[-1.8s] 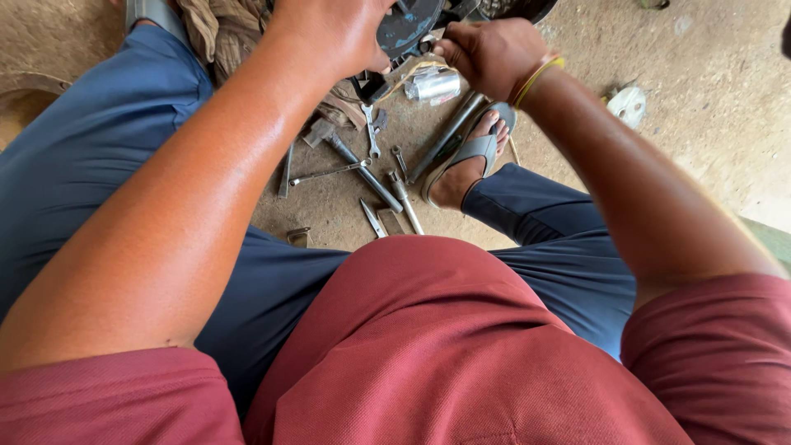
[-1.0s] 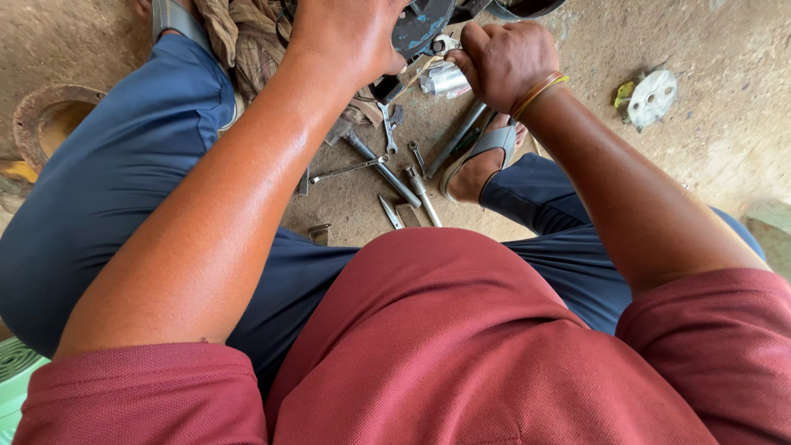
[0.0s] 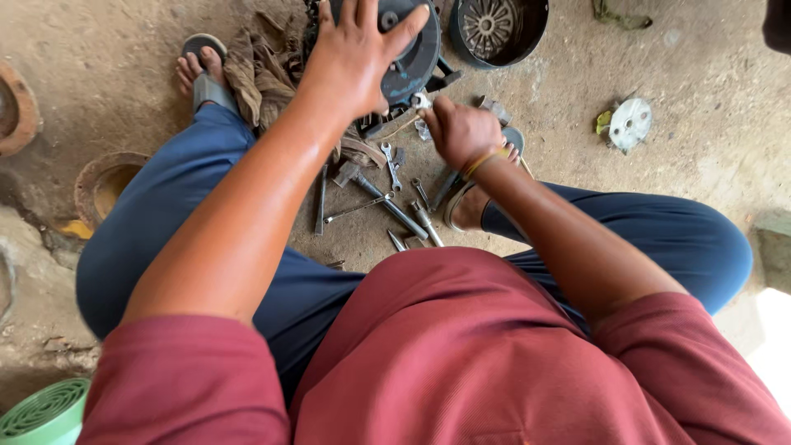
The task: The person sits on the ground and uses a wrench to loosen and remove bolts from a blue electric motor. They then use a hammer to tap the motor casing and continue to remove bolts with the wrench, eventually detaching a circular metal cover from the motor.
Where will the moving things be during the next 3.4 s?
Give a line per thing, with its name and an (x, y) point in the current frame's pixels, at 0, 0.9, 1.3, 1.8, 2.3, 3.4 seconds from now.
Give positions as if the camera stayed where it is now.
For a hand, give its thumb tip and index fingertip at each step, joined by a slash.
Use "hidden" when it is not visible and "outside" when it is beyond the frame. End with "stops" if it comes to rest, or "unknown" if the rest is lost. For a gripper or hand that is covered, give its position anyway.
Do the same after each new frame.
blue electric motor: (386, 52) (378, 81) stops
silver open-ended wrench: (424, 105) (648, 143) (769, 113) (545, 105) (556, 106) (530, 113)
brown rag: (269, 87) (269, 87) (269, 87) (269, 87) (301, 144) (381, 239)
right hand: (423, 111)/(442, 118) (702, 113)/(644, 135) outside/(743, 124) (533, 95)/(523, 119) (544, 116)/(533, 133) (513, 121)/(511, 133)

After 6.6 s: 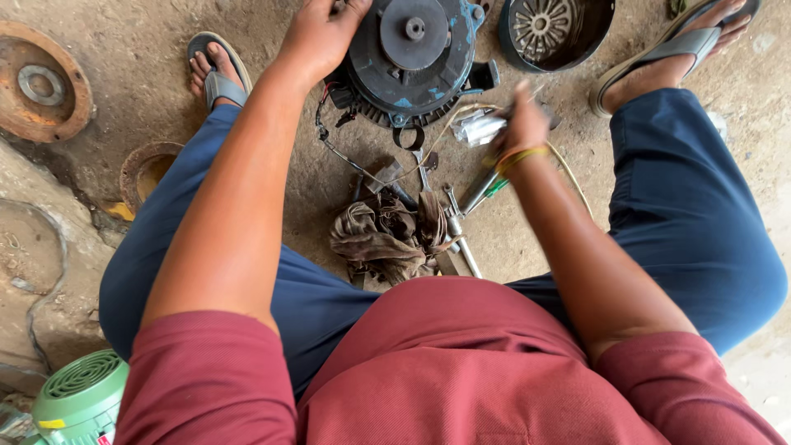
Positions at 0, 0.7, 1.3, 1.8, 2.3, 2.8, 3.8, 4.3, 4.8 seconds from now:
blue electric motor: hidden (406, 53) (399, 60) (397, 72) (404, 80) (421, 89) (406, 81) (376, 30) (313, 18)
silver open-ended wrench: hidden (494, 51) (471, 58) (473, 96) (482, 101) (505, 61) (461, 72) (440, 77) (418, 23)
round ribbed metal cover: hidden hidden hidden hidden hidden hidden (472, 46) (449, 38) outside
right hand: (528, 69)/(507, 101) (489, 37)/(474, 59) (474, 42)/(447, 85) (476, 85)/(448, 115) (474, 91)/(465, 97) (490, 45)/(497, 57) (450, 96)/(434, 114) (439, 58)/(431, 79) (404, 26)/(412, 51)

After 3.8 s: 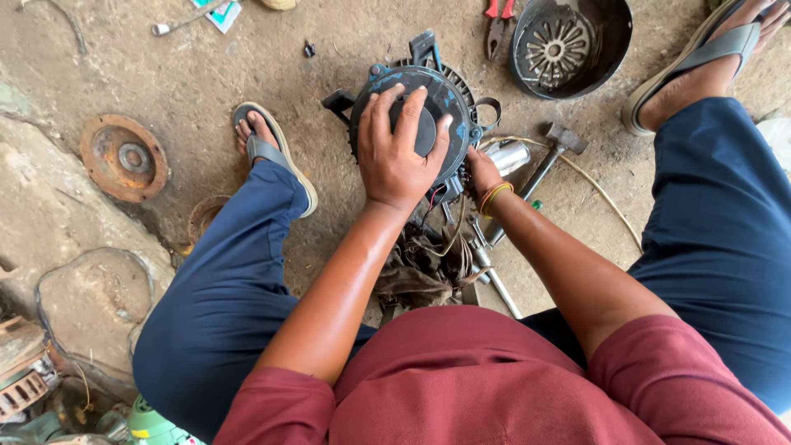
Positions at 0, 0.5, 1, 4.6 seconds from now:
blue electric motor: (414, 126) (388, 78) (329, 76) (340, 108)
silver open-ended wrench: (472, 107) (452, 115) (422, 71) (402, 96)
round ribbed metal cover: (455, 99) (432, 95) (366, 55) hidden
right hand: (464, 131)/(452, 149) (448, 97)/(444, 117) (409, 76)/(420, 96) (394, 94)/(395, 112)

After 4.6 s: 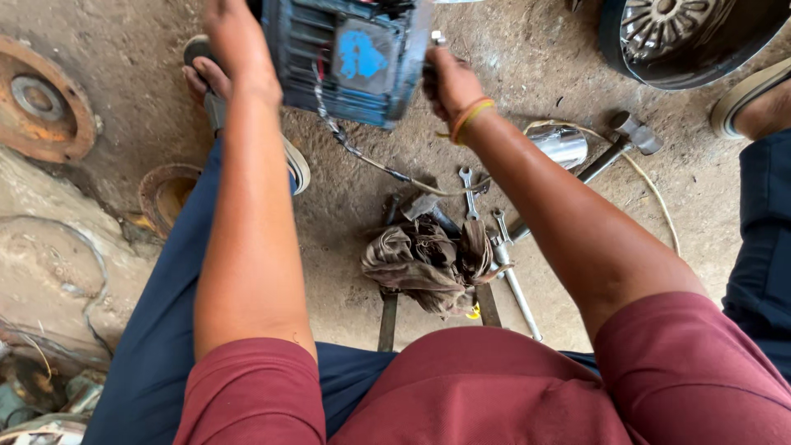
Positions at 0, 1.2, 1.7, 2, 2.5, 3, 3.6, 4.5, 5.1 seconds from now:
blue electric motor: (349, 52) (453, 90) (447, 96) (445, 90) (435, 98) (442, 99) (432, 106) outside outside
silver open-ended wrench: (438, 43) (659, 188) (655, 186) (648, 186) (640, 188) (589, 208) hidden hidden hidden
left hand: outside (353, 72)/(362, 83) (346, 78)/(351, 67) (349, 54)/(352, 56) (369, 30)/(366, 38) (382, 44)/(368, 37) (346, 101)/(335, 94) outside unknown
right hand: (428, 39)/(425, 67) (649, 185)/(627, 204) (639, 186)/(618, 203) (633, 190)/(611, 203) (621, 198)/(604, 201) (580, 210)/(571, 215) (525, 87)/(505, 115) outside unknown

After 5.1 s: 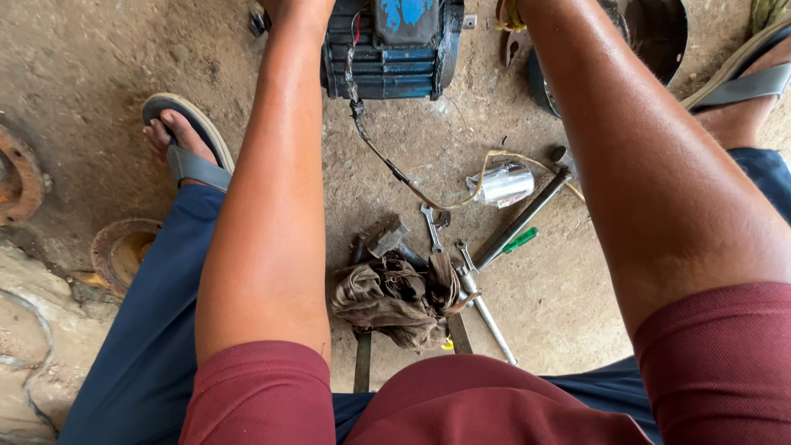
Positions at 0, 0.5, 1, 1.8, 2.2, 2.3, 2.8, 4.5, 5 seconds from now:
blue electric motor: (392, 60) (401, 91) (402, 153) (404, 216) (405, 204) stops
silver open-ended wrench: hidden (469, 29) (474, 136) (477, 190) (656, 304) (705, 278) hidden (663, 184) (664, 204)
short hammer with dark metal handle: (395, 244) (395, 244) (395, 244) (395, 244) (395, 244) (395, 244) (381, 268) hidden hidden

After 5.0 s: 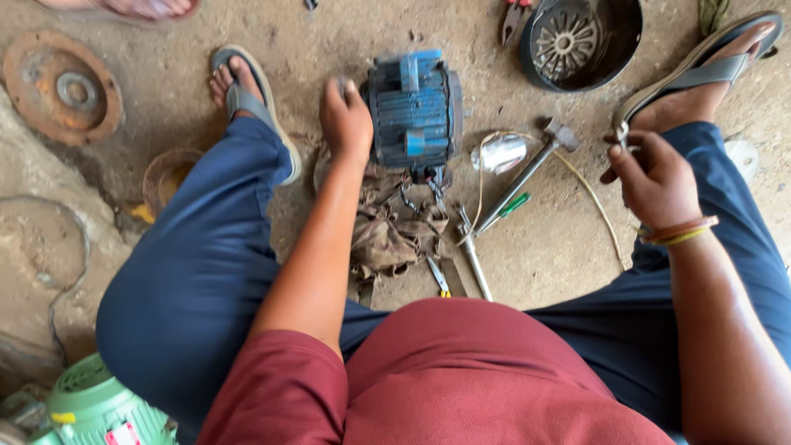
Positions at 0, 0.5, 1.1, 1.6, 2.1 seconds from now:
silver open-ended wrench: (623, 138) (616, 137) (483, 189) (459, 169) (466, 174)
left hand: (347, 71)/(338, 69) (406, 74)/(391, 49) (400, 88)/(385, 60) (401, 92)/(386, 63) (406, 91)/(389, 62)
right hand: (613, 150)/(610, 141) (614, 149)/(598, 141) (481, 201)/(482, 193) (455, 179)/(463, 167) (467, 166)/(460, 180)

